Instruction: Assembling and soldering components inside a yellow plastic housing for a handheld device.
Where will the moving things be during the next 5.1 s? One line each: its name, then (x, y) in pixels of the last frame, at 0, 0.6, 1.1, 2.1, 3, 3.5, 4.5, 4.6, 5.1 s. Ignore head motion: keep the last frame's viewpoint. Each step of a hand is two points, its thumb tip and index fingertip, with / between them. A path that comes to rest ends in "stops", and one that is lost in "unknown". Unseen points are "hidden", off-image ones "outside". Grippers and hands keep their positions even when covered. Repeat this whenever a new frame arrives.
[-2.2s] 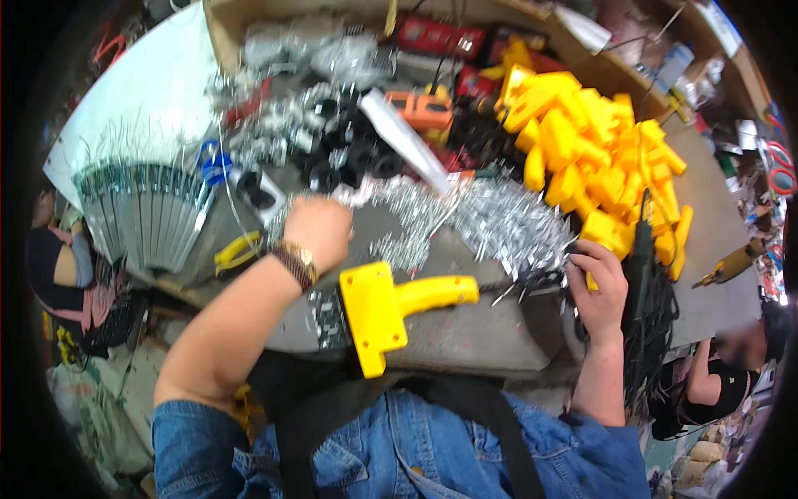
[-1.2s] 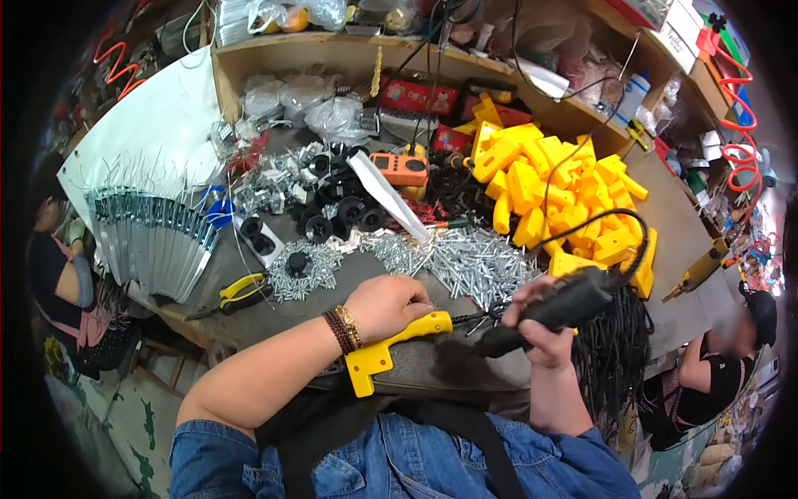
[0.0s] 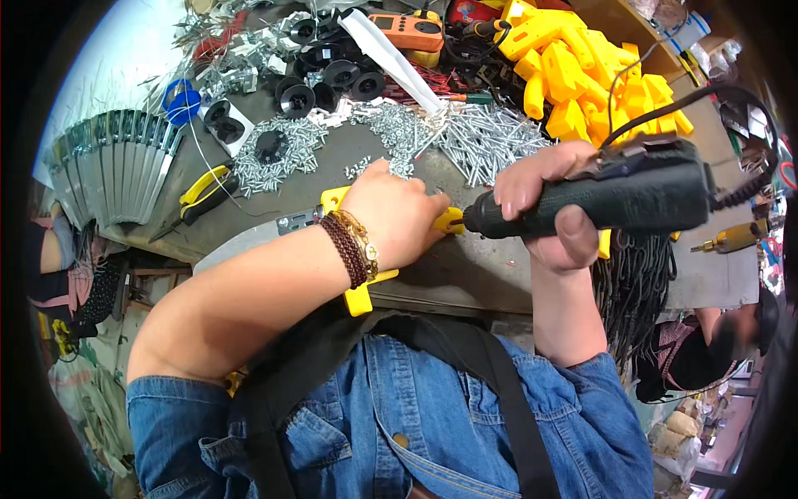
yellow handheld welder with metal plate: (362, 237) (349, 238) (351, 237) (377, 228) (373, 234) (383, 261) (380, 258) (378, 258) (362, 259)
dark green electric screwdriver: (592, 200) (584, 188) (575, 165) (501, 265) (406, 299) (380, 179) (556, 217) (595, 189) (574, 217)
left hand: (432, 235)/(438, 207) (431, 236)/(438, 204) (437, 240)/(439, 207) (362, 214)/(351, 174) (363, 226)/(357, 183) (370, 255)/(363, 217) (369, 251)/(377, 209) (366, 250)/(373, 205) (354, 122)/(348, 124)
right hand: (574, 219)/(538, 183) (568, 232)/(512, 146) (565, 199)/(507, 150) (444, 395)/(401, 264) (369, 429)/(294, 298) (347, 358)/(291, 206) (537, 416)/(428, 270) (627, 338)/(548, 163) (624, 209)/(605, 181)

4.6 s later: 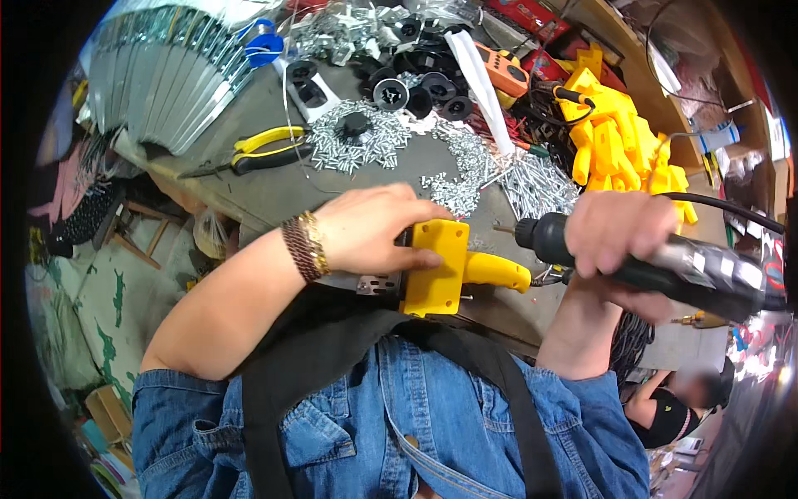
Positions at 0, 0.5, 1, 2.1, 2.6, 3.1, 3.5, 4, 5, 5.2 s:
yellow handheld welder with metal plate: (436, 268) (421, 266) (421, 266) (422, 260) (423, 262) (424, 260) (423, 260) (421, 255) (418, 247) (418, 248)
dark green electric screwdriver: (648, 262) (599, 272) (581, 260) (563, 257) (560, 255) (559, 255) (559, 254) (597, 282) (569, 290) (567, 292)
long silver screw: (466, 297) (466, 297) (466, 297) (466, 297) (466, 297) (466, 297) (466, 297) (466, 297) (464, 273) (462, 275)
left hand: (429, 259)/(443, 219) (428, 133)/(421, 133) (352, 214)/(349, 207) (365, 212)/(373, 207) (370, 225)/(374, 218) (382, 226)/(386, 214) (385, 221)/(387, 219) (415, 168)/(417, 161) (368, 239)/(365, 235) (367, 250)/(366, 243)
right hand: (654, 356)/(646, 245) (637, 276)/(626, 251) (625, 259)/(611, 233) (609, 256)/(593, 235) (607, 257)/(590, 237) (607, 257)/(589, 238) (605, 260)/(590, 242) (640, 319)/(640, 279) (603, 305)/(598, 269) (602, 307)/(599, 270)

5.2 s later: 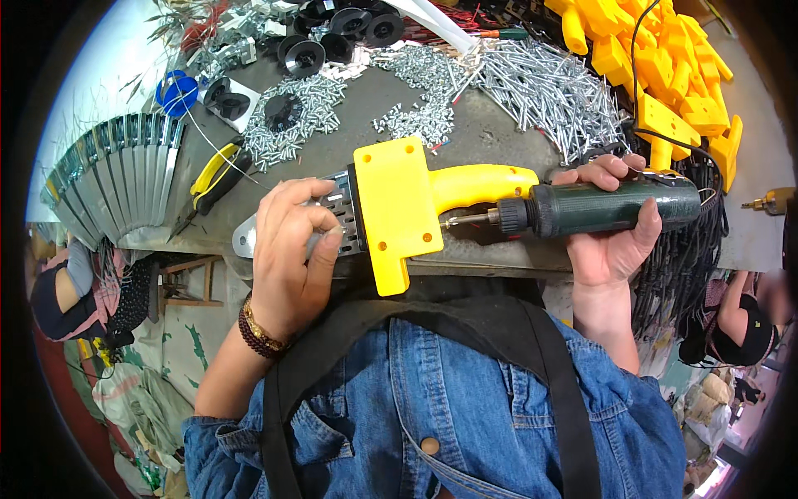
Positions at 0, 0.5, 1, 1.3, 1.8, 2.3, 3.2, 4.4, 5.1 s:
yellow handheld welder with metal plate: (397, 205) (398, 206) (399, 207) (400, 208) (399, 208) (405, 207) (401, 204) (419, 189) (404, 193)
dark green electric screwdriver: (598, 207) (585, 212) (583, 213) (583, 213) (582, 216) (717, 249) (659, 277) stops
long silver screw: (444, 223) hidden hidden hidden hidden hidden (447, 228) (563, 192) (563, 192)
small silver nut: (339, 228) (346, 239) (357, 250) (360, 252) (340, 279) (357, 300) (349, 297) hidden (325, 231)
left hand: (335, 232)/(329, 226) (335, 242)/(331, 236) (346, 257)/(333, 250) (349, 260)/(341, 248) (338, 284)/(328, 277) (357, 307)/(348, 294) (352, 301)/(342, 293) (187, 112)/(195, 103) (319, 237)/(315, 230)
right hand: (658, 215)/(641, 161) (650, 217)/(629, 164) (648, 219)/(628, 168) (648, 224)/(627, 164) (647, 225)/(626, 164) (763, 271)/(751, 211) (461, 250)/(456, 239) (515, 115)/(526, 114) (493, 189)/(483, 168)

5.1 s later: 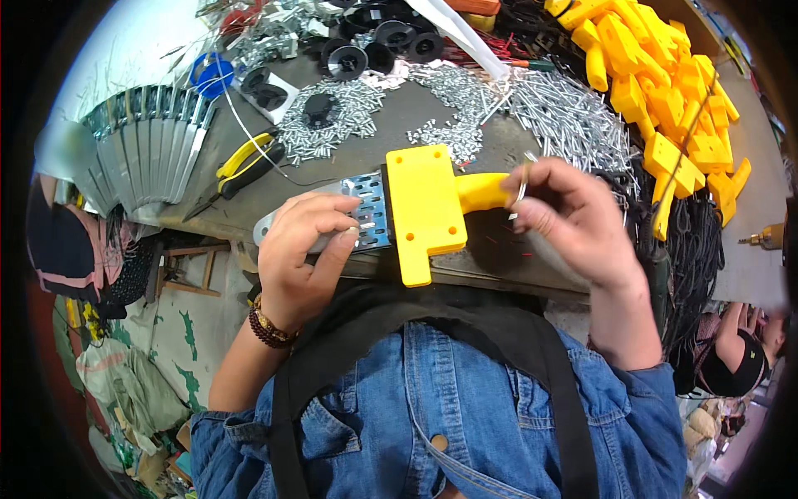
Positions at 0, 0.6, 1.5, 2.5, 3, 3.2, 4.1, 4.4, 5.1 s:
yellow handheld welder with metal plate: (425, 205) (416, 206) (399, 203) (416, 211) (393, 208) (407, 212) (422, 216) (428, 216) (430, 217)
dark green electric screwdriver: (658, 297) (658, 297) (657, 309) (669, 264) (652, 244) (623, 239) (592, 242) stops
long silver screw: (519, 200) (478, 227) (473, 235) (473, 235) (473, 235) (473, 235) hidden hidden hidden
small silver nut: (355, 228) (367, 226) hidden hidden hidden hidden hidden (371, 252) (379, 254)
left hand: (349, 233)/(346, 226) (355, 227)/(352, 223) (344, 228)/(345, 226) (355, 237)/(355, 231) (344, 239)/(344, 234) (359, 240)/(359, 238) (366, 246)/(361, 243) (368, 254)/(361, 255) (375, 260)/(364, 257)
right hand: (518, 207)/(511, 188) (499, 226)/(506, 223) (638, 305)/(677, 285) (670, 306)/(742, 226) (697, 238)/(671, 197) (672, 235)/(654, 211) (656, 242)/(630, 194) (655, 244)/(630, 199) (656, 247)/(631, 203)

